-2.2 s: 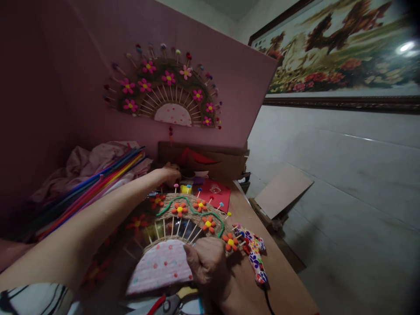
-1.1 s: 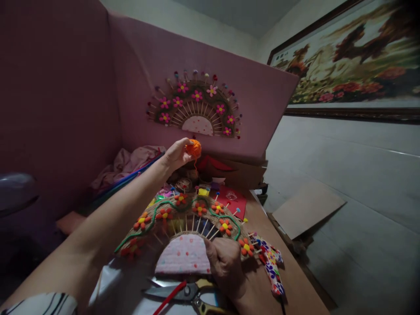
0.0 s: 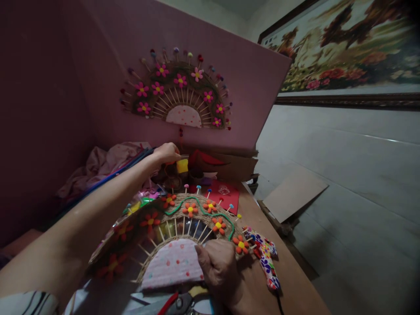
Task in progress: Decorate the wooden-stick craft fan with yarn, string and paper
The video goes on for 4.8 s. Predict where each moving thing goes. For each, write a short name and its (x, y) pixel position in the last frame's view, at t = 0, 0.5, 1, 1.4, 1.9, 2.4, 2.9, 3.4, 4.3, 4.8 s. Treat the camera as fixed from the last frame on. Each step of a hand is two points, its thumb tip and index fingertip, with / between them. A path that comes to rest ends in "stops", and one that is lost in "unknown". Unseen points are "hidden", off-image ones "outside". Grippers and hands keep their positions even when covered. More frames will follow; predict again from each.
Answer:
wooden-stick craft fan with orange flowers: (173, 233) (178, 238) (181, 235) (179, 237) (179, 242) (179, 252) (178, 267) stops
orange yarn ball: hidden hidden hidden (157, 181) (156, 181) (167, 147) (201, 215) (171, 246) (178, 269) (174, 295)
yellow thread spool: (182, 165) (178, 168) (174, 170) (171, 171) stops
left hand: (180, 160)/(179, 160) (185, 171)/(180, 167) (178, 177)/(181, 173) (166, 184)/(168, 178) (170, 180)/(171, 176) (172, 150)/(175, 139) (212, 222)/(203, 195) (182, 243)/(171, 226) (194, 265)/(188, 249) (194, 275)/(189, 279)
right hand: (199, 248)/(205, 267) (199, 246)/(205, 266) (199, 246)/(205, 265) (199, 247)/(205, 266) (198, 248)/(204, 267) (200, 248)/(206, 267) (228, 240)/(215, 226) (221, 236)/(220, 243) (223, 231)/(216, 233) (209, 244)/(205, 245)

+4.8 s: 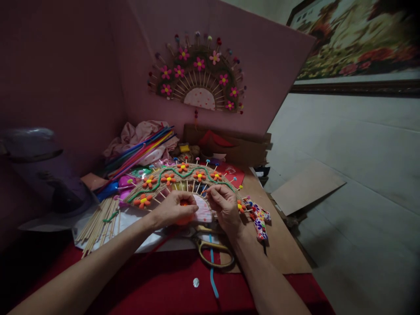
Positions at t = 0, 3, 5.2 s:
orange yarn ball: (184, 214) (141, 221) (141, 221)
left hand: (199, 209)/(194, 212) (173, 147)/(174, 147) unknown
right hand: (211, 190)/(208, 192) (203, 191)/(204, 191) (196, 203)/(194, 206)

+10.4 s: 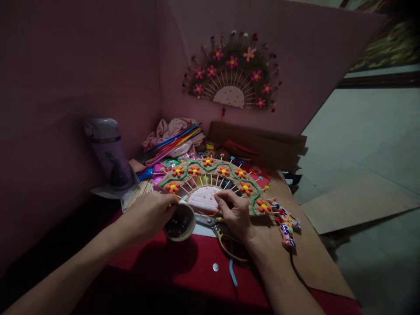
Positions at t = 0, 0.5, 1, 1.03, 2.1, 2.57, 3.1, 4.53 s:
small bowl of beads: (179, 222) (182, 214) (181, 223) (181, 223) (178, 221) (177, 221) (181, 226) hidden
left hand: (173, 204)/(174, 211) (174, 201)/(177, 202) (177, 209)/(175, 219) (177, 209)/(175, 220) unknown

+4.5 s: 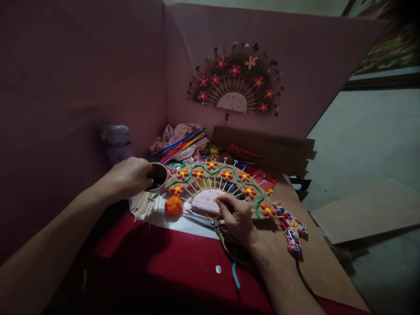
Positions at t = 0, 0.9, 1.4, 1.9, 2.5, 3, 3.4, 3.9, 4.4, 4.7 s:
small bowl of beads: hidden (161, 205) (158, 191) (156, 189) (162, 191) (156, 190) stops
right hand: (218, 202)/(216, 203) (218, 202)/(216, 204) (217, 204)/(214, 205) (217, 205)/(214, 205) (217, 206)/(213, 207) (217, 205)/(213, 206) (218, 199)/(217, 203) (224, 197)/(222, 196) (220, 198)/(218, 199) (218, 199)/(217, 199)

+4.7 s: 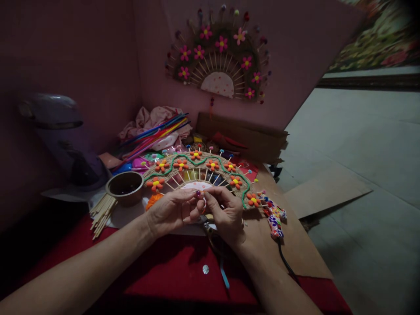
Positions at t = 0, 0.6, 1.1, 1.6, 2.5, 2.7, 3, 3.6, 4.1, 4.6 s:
left hand: (198, 193)/(203, 195) (199, 192)/(203, 199) (198, 191)/(201, 193) (196, 185)/(189, 195) (197, 190)/(194, 197) (196, 188)/(193, 195) (196, 187)/(193, 195) (205, 197)/(195, 203) (210, 205)/(198, 211) (209, 206)/(199, 212)
right hand: (205, 195)/(203, 195) (204, 197)/(202, 196) (204, 196)/(202, 196) (202, 197)/(198, 196) (197, 199)/(196, 206) (194, 201)/(193, 206) (218, 182)/(213, 184) (225, 196)/(225, 204) (224, 200)/(228, 205) (230, 194)/(235, 203)

